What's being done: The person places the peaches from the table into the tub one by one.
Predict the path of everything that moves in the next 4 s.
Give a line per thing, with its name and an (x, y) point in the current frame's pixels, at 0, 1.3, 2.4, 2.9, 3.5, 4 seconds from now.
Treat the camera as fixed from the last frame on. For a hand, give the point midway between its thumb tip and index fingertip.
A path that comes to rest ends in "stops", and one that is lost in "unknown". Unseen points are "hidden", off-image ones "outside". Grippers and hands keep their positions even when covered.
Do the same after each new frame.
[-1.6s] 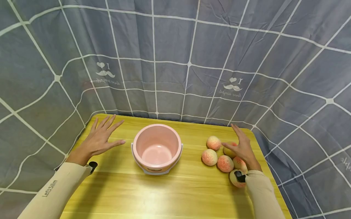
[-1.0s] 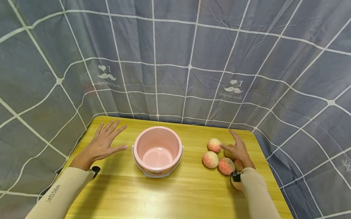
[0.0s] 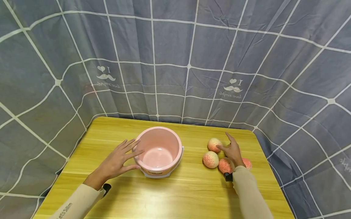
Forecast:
yellow-pink peach: (214, 145) (214, 145) (214, 144) (215, 144) (215, 141) (213, 136)
right hand: (220, 139) (216, 141) (213, 143) (213, 142) (215, 139) (213, 135)

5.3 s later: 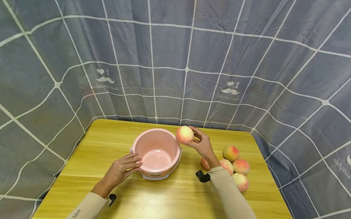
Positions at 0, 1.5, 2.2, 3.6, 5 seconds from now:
yellow-pink peach: (185, 135) (163, 139) (148, 159) stops
right hand: (185, 134) (163, 139) (165, 138) (179, 138) (211, 146)

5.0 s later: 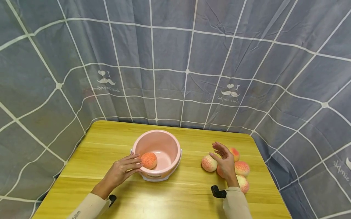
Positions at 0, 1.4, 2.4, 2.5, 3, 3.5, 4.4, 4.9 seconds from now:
pale yellow peach with pink blush: (240, 184) (240, 184) (243, 185) (243, 186) (243, 186) (243, 185) (230, 173) (218, 167)
right hand: (211, 148) (240, 166) (242, 182) (242, 183) (243, 182) (243, 182) (230, 170) (219, 164)

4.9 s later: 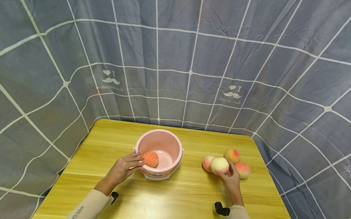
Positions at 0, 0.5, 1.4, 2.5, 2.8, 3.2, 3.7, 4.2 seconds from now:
pale yellow peach with pink blush: (219, 166) (209, 161) (199, 149) (179, 139) (176, 140) (173, 139) (169, 142) (166, 155)
right hand: (220, 164) (208, 159) (198, 148) (178, 138) (174, 138) (171, 138) (171, 136) (173, 136)

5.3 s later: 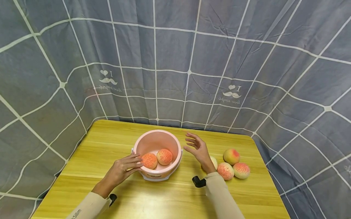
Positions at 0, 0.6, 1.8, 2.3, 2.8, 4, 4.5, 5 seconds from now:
right hand: (184, 140) (195, 146) (210, 153) (220, 155) (230, 156) (243, 162) (244, 166) (243, 168)

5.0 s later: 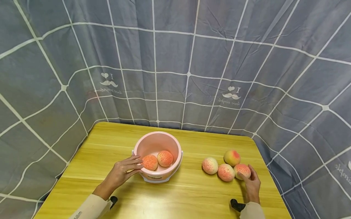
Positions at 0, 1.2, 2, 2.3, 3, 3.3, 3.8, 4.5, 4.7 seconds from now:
pink-topped peach: (242, 172) (244, 173) (242, 166) (238, 162) (226, 155) (220, 153) (210, 151) (203, 149) (201, 148)
right hand: (243, 168) (245, 171) (244, 164) (240, 160) (226, 153) (220, 151) (210, 149) (204, 148) (202, 147)

